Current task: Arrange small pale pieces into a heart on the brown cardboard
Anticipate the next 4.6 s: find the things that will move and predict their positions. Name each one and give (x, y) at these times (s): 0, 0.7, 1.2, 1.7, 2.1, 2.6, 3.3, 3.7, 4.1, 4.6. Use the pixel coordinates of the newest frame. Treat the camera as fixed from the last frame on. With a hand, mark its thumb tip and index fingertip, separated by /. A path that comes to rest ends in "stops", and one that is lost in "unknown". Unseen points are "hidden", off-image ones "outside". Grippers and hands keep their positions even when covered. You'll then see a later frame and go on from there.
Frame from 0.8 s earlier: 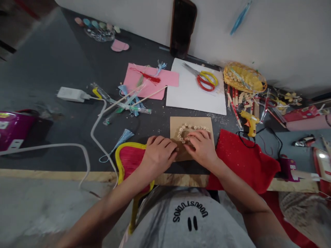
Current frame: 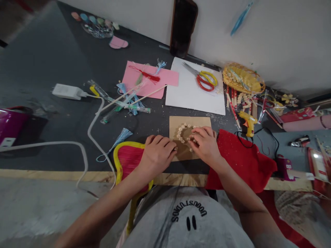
left hand: (175, 148)/(174, 148) (174, 148)/(174, 147) (173, 148)/(174, 148) (173, 151)/(177, 147) (174, 151)/(176, 149) (173, 151)/(177, 149) (171, 146)/(179, 141) (169, 146)/(181, 141) (167, 146)/(181, 141) (167, 145)/(181, 140)
right hand: (189, 140)/(190, 140) (186, 145)/(186, 143) (185, 145)/(188, 143) (185, 144)/(186, 140) (184, 143)/(186, 145) (181, 141)/(184, 141) (183, 144)/(186, 142) (192, 149)/(195, 148) (216, 139)/(212, 138) (209, 143)/(202, 140)

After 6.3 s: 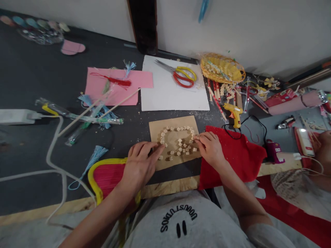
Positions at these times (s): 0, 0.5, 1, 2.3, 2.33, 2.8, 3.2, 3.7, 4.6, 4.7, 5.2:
right hand: (196, 140)/(193, 139) (192, 144)/(192, 144) (197, 143)/(198, 144) (193, 141)/(192, 142) (193, 141)/(192, 142) (193, 141)/(192, 143) (193, 140)/(192, 143) (194, 140)/(193, 142) (183, 149)/(180, 151) (181, 154)/(179, 154) (184, 156)/(180, 155)

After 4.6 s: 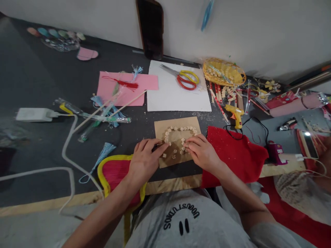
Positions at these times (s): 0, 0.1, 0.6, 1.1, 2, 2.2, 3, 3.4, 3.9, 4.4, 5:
right hand: (186, 148)/(182, 149) (184, 152)/(182, 153) (186, 154)/(183, 154) (186, 155)/(184, 155) (192, 144)/(190, 145) (191, 142)/(189, 143) (175, 130)/(178, 130) (178, 131)/(179, 131) (179, 131)/(180, 130) (178, 130)/(179, 128) (173, 128)/(174, 129)

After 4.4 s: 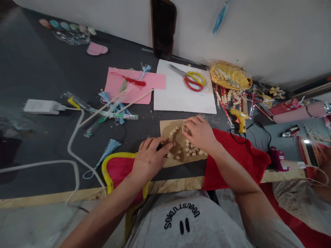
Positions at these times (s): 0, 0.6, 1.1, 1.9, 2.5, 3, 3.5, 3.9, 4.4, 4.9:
right hand: (183, 131)/(184, 129) (178, 128)/(179, 129) (180, 131)/(181, 130) (176, 131)/(176, 130) (179, 131)/(178, 130) (174, 133)/(173, 133) (176, 133)/(175, 131) (174, 135)/(172, 136) stops

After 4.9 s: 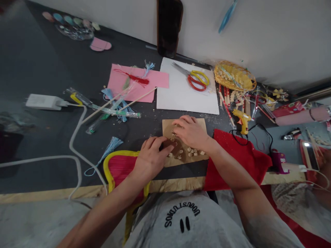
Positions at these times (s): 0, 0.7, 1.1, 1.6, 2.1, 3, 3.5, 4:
right hand: (176, 133)/(174, 133) (176, 136)/(174, 138) (181, 136)/(176, 135) (182, 158)/(180, 157) (179, 140)/(177, 140) (177, 139)/(175, 142) (180, 139)/(177, 141) (181, 139)/(176, 141)

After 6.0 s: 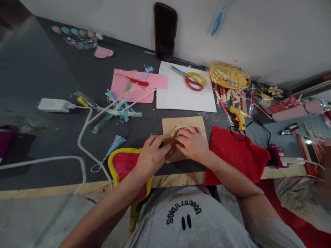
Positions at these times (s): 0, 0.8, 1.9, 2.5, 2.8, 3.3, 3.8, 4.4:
small pale pieces: (183, 134) (182, 135) (189, 139) (189, 138) (186, 138) (186, 139) (188, 137) (187, 136)
left hand: (164, 146)/(173, 143) (162, 145)/(170, 145) (176, 156)/(178, 154) (174, 156)/(176, 151) (173, 156)/(175, 151) (174, 153)/(174, 153) (172, 147)/(174, 145) (170, 146)/(175, 144)
right hand: (173, 144)/(177, 142) (176, 142)/(179, 140) (207, 152)/(203, 151) (201, 146)/(196, 145) (192, 137)/(187, 138) (191, 136)/(188, 136) (193, 148)/(189, 147) (186, 150)/(185, 150)

